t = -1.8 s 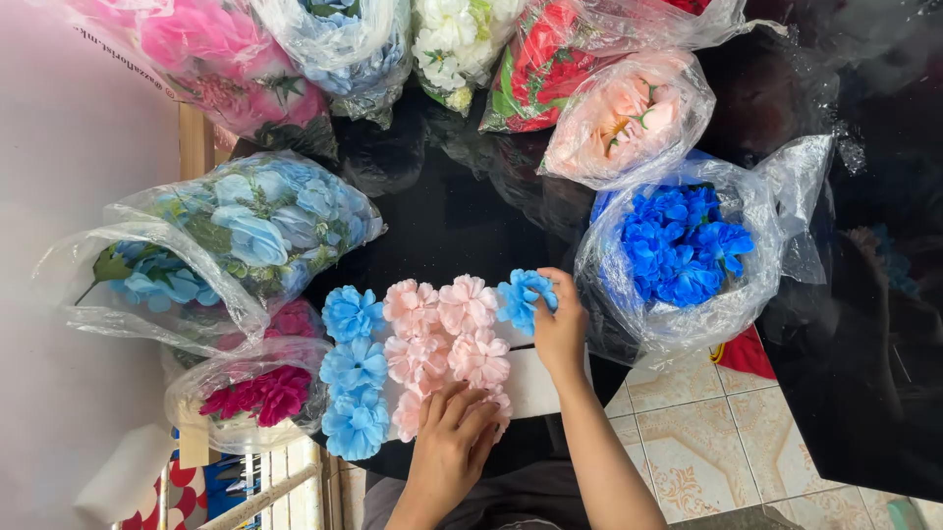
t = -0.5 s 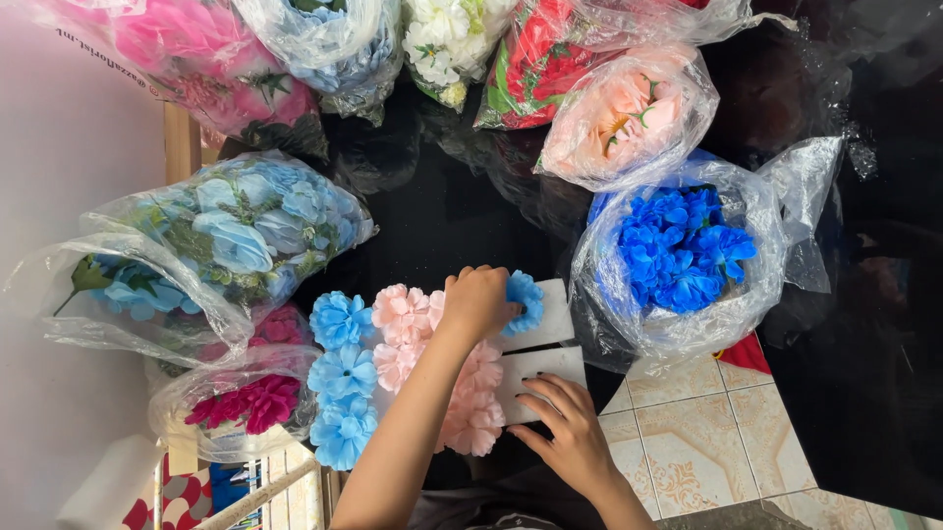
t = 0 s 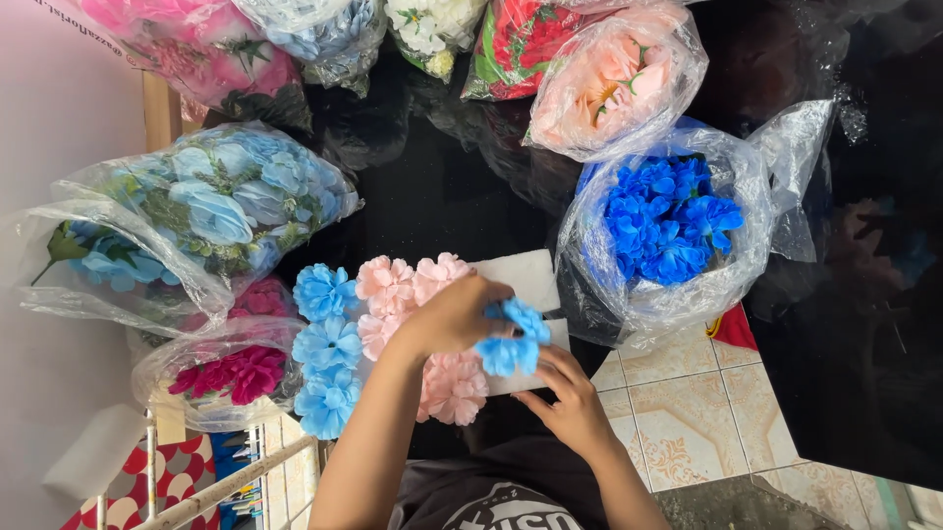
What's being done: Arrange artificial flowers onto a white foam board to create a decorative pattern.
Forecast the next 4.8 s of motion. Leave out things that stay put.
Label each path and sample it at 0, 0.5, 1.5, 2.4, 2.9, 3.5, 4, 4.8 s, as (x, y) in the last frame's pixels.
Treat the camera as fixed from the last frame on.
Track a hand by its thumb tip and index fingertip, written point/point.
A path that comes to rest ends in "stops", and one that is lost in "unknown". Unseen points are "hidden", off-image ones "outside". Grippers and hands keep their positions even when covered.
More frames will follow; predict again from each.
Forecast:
light blue artificial flower: (514, 342) (513, 393) (501, 388) (486, 405) (486, 405) (486, 405) (486, 405) (492, 390)
white foam strip with flowers: (530, 368) (530, 368) (530, 368) (469, 381) (435, 409) (405, 400) (429, 376) (346, 418)
left hand: (503, 336)/(507, 322) (505, 378)/(504, 369) (463, 406)/(465, 393) (404, 405)/(374, 389) (393, 407)/(390, 400) (394, 413)/(386, 387) (423, 403)/(401, 377) (459, 397)/(448, 386)
right hand: (520, 394)/(525, 366) (524, 401)/(532, 353) (514, 406)/(503, 390) (545, 380)/(543, 366) (516, 372)/(513, 356) (541, 357)/(519, 348) (555, 338)/(543, 330) (498, 390)/(505, 350)

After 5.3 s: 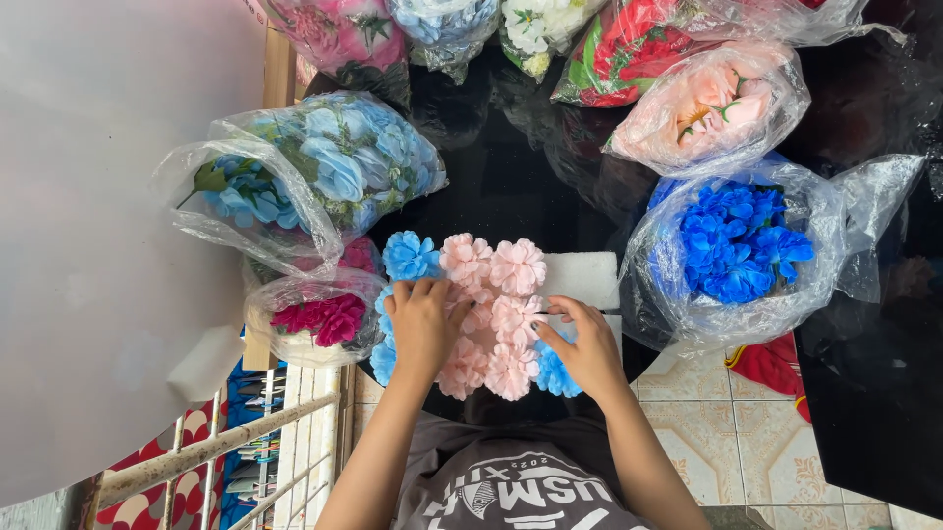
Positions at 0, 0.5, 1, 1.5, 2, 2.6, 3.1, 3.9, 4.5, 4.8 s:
left hand: (468, 306)/(451, 289) (462, 300)/(455, 300) (454, 303)/(456, 299) (454, 307)/(455, 306) (433, 260)/(428, 247) (452, 257)/(457, 244) (449, 261)/(460, 249) (446, 259)/(459, 247) (450, 257)/(455, 247) (460, 259)/(463, 233)
right hand: (535, 328)/(548, 305) (530, 321)/(534, 312) (524, 312)/(530, 307) (523, 312)/(528, 306) (552, 275)/(567, 254) (523, 271)/(528, 258) (515, 269)/(517, 256) (515, 267)/(522, 252) (517, 263)/(516, 256) (522, 263)/(530, 248)

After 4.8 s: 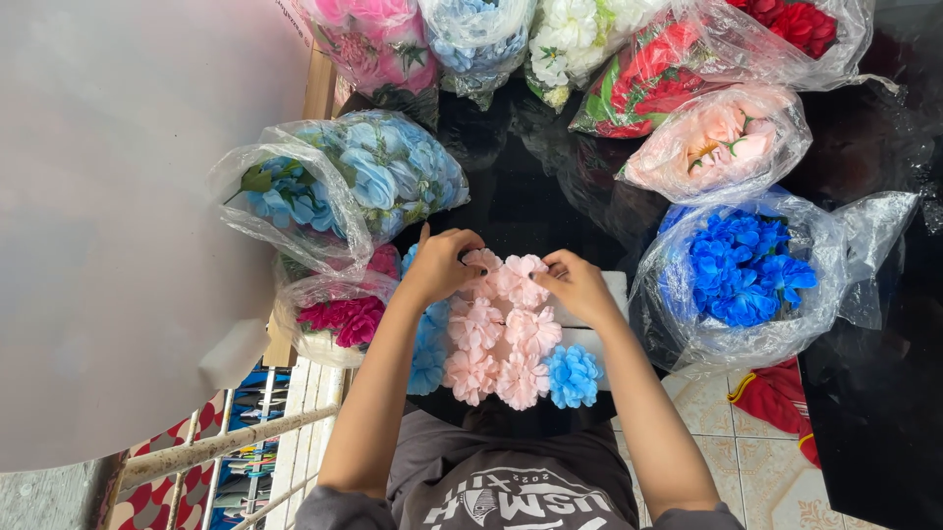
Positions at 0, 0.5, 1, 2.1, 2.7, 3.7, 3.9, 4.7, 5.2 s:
light blue artificial flower: hidden hidden hidden hidden (342, 270) (503, 341) (479, 346) (400, 400) (375, 343)
left hand: (477, 274)/(481, 249) (423, 314)/(433, 295) (435, 315)/(454, 288) (327, 261)/(313, 235) (357, 321)/(359, 301) (488, 348)/(483, 319) (454, 336)/(454, 338) (355, 372)/(355, 374) (355, 367)/(362, 369)
right hand: (537, 280)/(544, 266) (581, 384)/(584, 350) (583, 369)/(584, 349) (392, 268)/(372, 242) (385, 316)/(374, 264) (512, 347)/(510, 334) (495, 341)/(484, 338) (423, 384)/(429, 399) (428, 358)/(424, 323)

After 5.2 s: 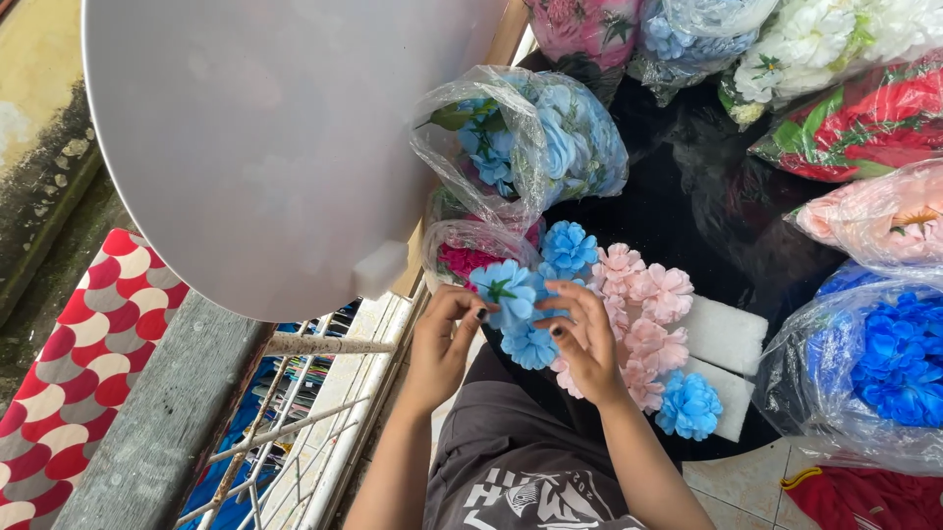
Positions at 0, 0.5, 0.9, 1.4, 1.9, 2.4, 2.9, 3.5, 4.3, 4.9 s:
light blue artificial flower: (505, 291) (537, 291) (580, 273) (565, 280) (555, 292) (587, 323) (709, 328) (696, 333) (697, 330) (699, 343)
left hand: (484, 308)/(488, 312) (520, 328)/(522, 335) (466, 332)/(469, 330) (394, 339)/(399, 303) (410, 308)/(412, 305) (578, 338)/(586, 307) (688, 324)/(695, 316) (669, 322)/(675, 317) (688, 321)/(673, 321) (682, 335)/(680, 324)
right hand: (551, 324)/(553, 289) (554, 310)/(551, 290) (594, 293)/(602, 271) (583, 300)/(591, 276) (553, 319)/(567, 291) (584, 324)/(597, 321) (792, 354)/(788, 353) (708, 368)/(723, 345) (685, 387)/(733, 341) (684, 381)/(740, 334)

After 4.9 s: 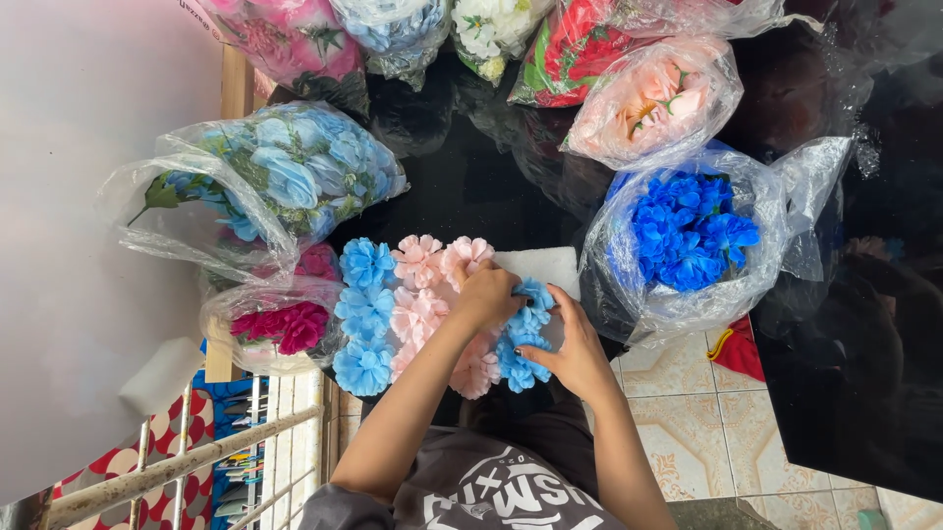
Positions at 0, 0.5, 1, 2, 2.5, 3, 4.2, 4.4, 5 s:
light blue artificial flower: hidden hidden hidden hidden hidden hidden (222, 263) (236, 287) (384, 305)
left hand: (520, 302)/(518, 292) (508, 318)/(508, 316) (525, 319)/(515, 304) (490, 300)/(507, 284) (513, 289)/(506, 272) (331, 307)/(318, 291) (244, 293)/(236, 267) (244, 326)/(228, 303) (365, 339)/(350, 309)
right hand: (518, 350)/(549, 286) (521, 353)/(549, 288) (523, 358)/(552, 291) (516, 368)/(545, 295) (518, 353)/(544, 291) (450, 343)/(448, 304) (331, 316)/(317, 264) (306, 329)/(300, 265) (401, 318)/(409, 294)

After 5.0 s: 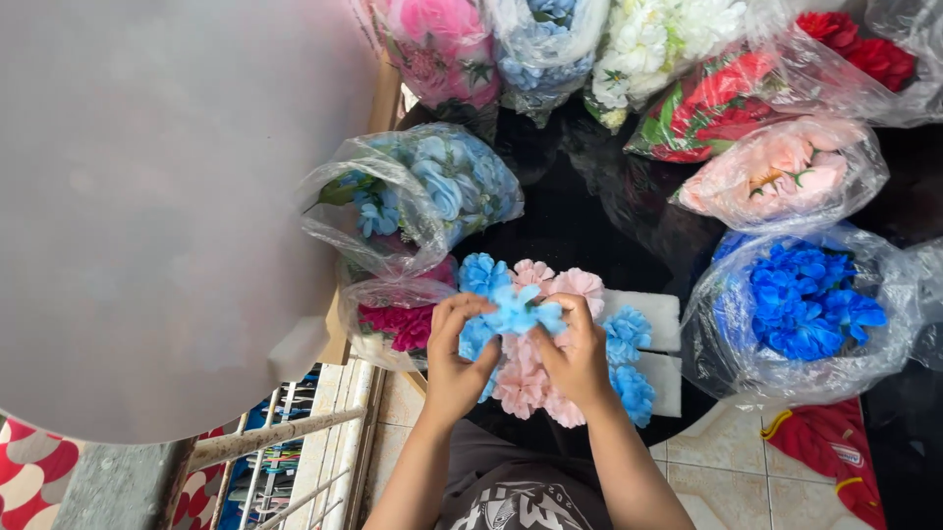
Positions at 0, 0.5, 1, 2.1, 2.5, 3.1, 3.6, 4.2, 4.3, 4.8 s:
light blue artificial flower: (520, 311) (616, 276) (623, 303) (623, 293) stops
left hand: (500, 339)/(497, 308) (599, 283)/(602, 279) (606, 295)/(609, 283) (513, 346)/(517, 330) (529, 320)/(528, 303) (525, 327)/(526, 304) (524, 374)/(522, 357) (465, 303)/(459, 271) (455, 293)/(445, 257) (400, 234)/(335, 183)
right hand: (530, 325)/(546, 304) (639, 315)/(662, 292) (628, 336)/(654, 299) (574, 343)/(564, 314) (593, 319)/(586, 296) (579, 332)/(575, 299) (572, 385)/(574, 362) (556, 372)/(550, 353) (545, 374)/(542, 355) (465, 299)/(484, 230)

